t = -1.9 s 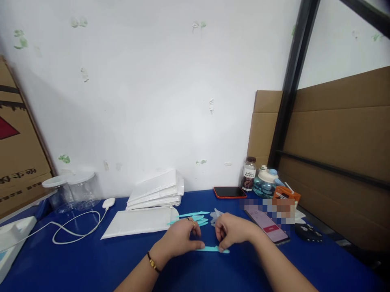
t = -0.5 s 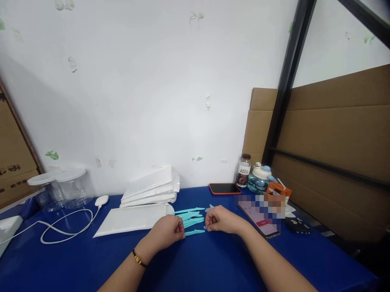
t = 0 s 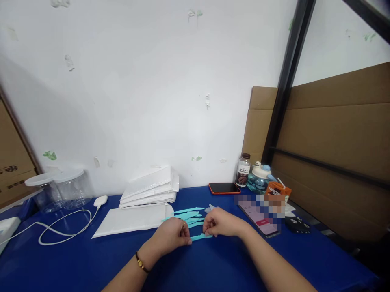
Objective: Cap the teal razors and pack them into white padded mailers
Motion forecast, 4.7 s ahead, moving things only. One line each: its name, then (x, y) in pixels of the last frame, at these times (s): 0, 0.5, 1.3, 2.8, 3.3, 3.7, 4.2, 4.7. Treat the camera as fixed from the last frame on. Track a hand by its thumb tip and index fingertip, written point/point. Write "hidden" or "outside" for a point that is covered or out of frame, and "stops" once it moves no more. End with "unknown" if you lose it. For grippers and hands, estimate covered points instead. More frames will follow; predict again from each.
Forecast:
teal razor: hidden hidden (186, 220) (193, 231) (192, 236) stops
clear razor cap: hidden hidden (206, 218) (205, 229) stops
clear razor cap: hidden hidden hidden hidden hidden (211, 214) (205, 210) (206, 203)
left hand: (190, 241)/(186, 239) (179, 223)/(179, 221) (181, 225)/(181, 226) (189, 233)/(187, 235) (185, 228)/(185, 226) (184, 228)/(185, 231) (185, 221)/(184, 227) (187, 214)/(186, 227)
right hand: (209, 233)/(207, 232) (224, 224)/(221, 221) (209, 221)/(209, 220) (206, 234)/(206, 232) (223, 215)/(218, 215) (215, 225)/(214, 223) (212, 218)/(211, 218) (210, 202)/(208, 205)

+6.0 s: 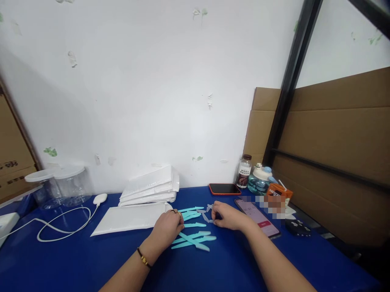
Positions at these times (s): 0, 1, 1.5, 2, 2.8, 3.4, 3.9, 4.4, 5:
teal razor: hidden (187, 220) (191, 233) (198, 235) (198, 235) (198, 235) hidden hidden hidden
clear razor cap: (211, 221) (206, 217) (206, 230) (215, 236) (215, 236) (215, 236) hidden hidden hidden
clear razor cap: hidden hidden hidden hidden hidden (212, 208) (205, 212) (204, 204) (203, 209)
left hand: (182, 226)/(182, 227) (182, 223)/(182, 226) (187, 233)/(185, 234) (182, 225)/(183, 226) (186, 227)/(185, 222) (181, 217)/(180, 224) (183, 215)/(182, 221) (187, 213)/(185, 228) (189, 214)/(187, 230)
right hand: (218, 223)/(215, 222) (213, 222)/(211, 222) (209, 230)/(207, 230) (210, 221)/(207, 222) (211, 214)/(208, 215) (216, 211)/(214, 212) (208, 213)/(209, 215) (209, 203)/(208, 206) (206, 207)/(205, 209)

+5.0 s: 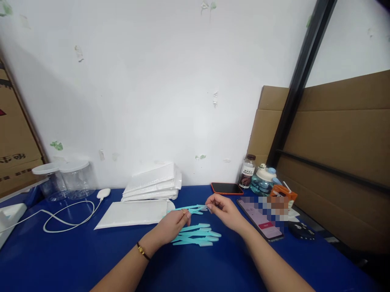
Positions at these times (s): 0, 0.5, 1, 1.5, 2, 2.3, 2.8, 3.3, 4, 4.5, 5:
teal razor: (191, 211) (194, 223) (194, 223) (194, 223) (194, 223) (194, 223) (194, 223) hidden hidden hidden hidden
teal razor: hidden hidden hidden (188, 213) (191, 218) (194, 221) (194, 221) (194, 221) hidden hidden hidden
teal razor: hidden hidden hidden hidden hidden (185, 217) (187, 212) (191, 217) (193, 221) (193, 221) hidden
teal razor: hidden (190, 207) (190, 207) (190, 207) (190, 207) (190, 207) (190, 207) (190, 207) (190, 212) (190, 211) (192, 216)
clear razor cap: (205, 208) (208, 223) (208, 223) (208, 223) hidden hidden hidden hidden hidden hidden hidden
clear razor cap: hidden hidden (210, 211) (205, 209) (204, 213) (207, 221) (207, 221) hidden hidden hidden hidden
clear razor cap: hidden hidden hidden hidden hidden (217, 205) (211, 207) (202, 216) (207, 221) (207, 221) hidden
left hand: (191, 212)/(189, 227) (192, 225)/(192, 226) (182, 216)/(183, 217) (182, 214)/(183, 214) (187, 221)/(187, 218) (180, 217)/(181, 216) (183, 212)/(182, 215) (188, 218)/(187, 220) (181, 213)/(182, 213) (182, 213)/(182, 214) (158, 214)/(158, 202)
right hand: (208, 205)/(207, 207) (218, 205)/(210, 204) (215, 213)/(213, 214) (210, 209)/(209, 213) (210, 212)/(207, 213) (221, 203)/(220, 204) (214, 209)/(213, 210) (205, 216)/(205, 218) (210, 212)/(209, 213) (211, 212)/(210, 212) (204, 228)/(200, 210)

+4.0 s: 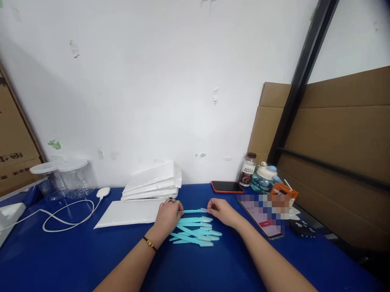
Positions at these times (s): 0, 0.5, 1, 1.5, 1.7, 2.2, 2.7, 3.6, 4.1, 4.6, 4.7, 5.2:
bunch of capped teal razors: (196, 232) (196, 232) (196, 232) (190, 233) (191, 232) (205, 210) (203, 187) (197, 176) (192, 174) (174, 190) (173, 191) hidden
white padded mailer: (134, 213) (134, 213) (137, 213) (139, 214) (140, 216) (147, 222) (158, 212) (155, 214) (154, 215) (155, 216) (154, 217) (144, 217)
left hand: (182, 212)/(182, 212) (183, 212)/(183, 212) (158, 213)/(158, 200) (141, 233)/(147, 201) (145, 235)/(150, 205) (158, 233)/(163, 211) (166, 218)/(173, 194) (167, 219)/(175, 192) (168, 217)/(173, 186) (168, 213)/(173, 186) (167, 214)/(173, 187) (161, 210)/(170, 183)
right hand: (210, 211)/(210, 212) (212, 210)/(211, 211) (204, 226)/(200, 209) (203, 239)/(193, 228) (202, 235)/(194, 226) (211, 213)/(205, 211) (205, 187)/(201, 189) (197, 174)/(198, 178) (190, 175)/(190, 178) (167, 182)/(171, 185) (170, 179)/(172, 182) (191, 195)/(171, 183)

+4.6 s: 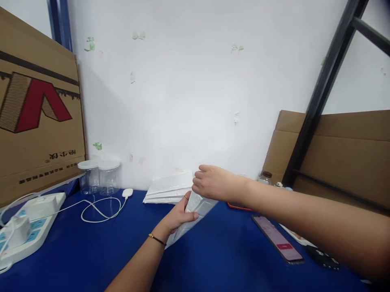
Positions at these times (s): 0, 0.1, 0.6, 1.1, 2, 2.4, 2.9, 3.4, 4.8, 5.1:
white padded mailer: (190, 216) (190, 216) (188, 213) (226, 218) (224, 256) (223, 253) (221, 250) (250, 224) (207, 203) (205, 201)
left hand: (199, 216)/(198, 193) (199, 216)/(199, 194) (194, 211)/(196, 189) (188, 196)/(197, 189) outside (213, 289)/(214, 282) (216, 285)/outside (190, 197)/(191, 208) (181, 200)/(181, 200) (181, 202)/(178, 198)
right hand: (201, 187)/(203, 190) (204, 185)/(205, 188) (224, 201)/(206, 189) (226, 173)/(227, 175) outside outside outside/(231, 288) (271, 226)/(265, 222) (227, 203)/(222, 200) (215, 214)/(208, 207)

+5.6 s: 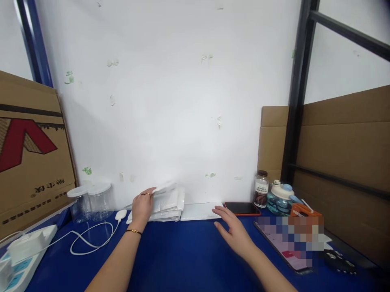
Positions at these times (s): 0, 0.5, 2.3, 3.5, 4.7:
white padded mailer: (160, 193) (214, 266) (209, 230) (180, 248) (212, 233)
bunch of teal razors: hidden hidden (222, 237) (212, 244) (214, 253)
left hand: (154, 195)/(156, 190) (205, 241)/(204, 227) (192, 238)/(199, 216) (160, 251)/(176, 230) (181, 228)/(194, 217)
right hand: (218, 221)/(213, 210) (217, 222)/(212, 220) (217, 219)/(215, 228) (224, 250)/(223, 248) (220, 267)/(215, 247)

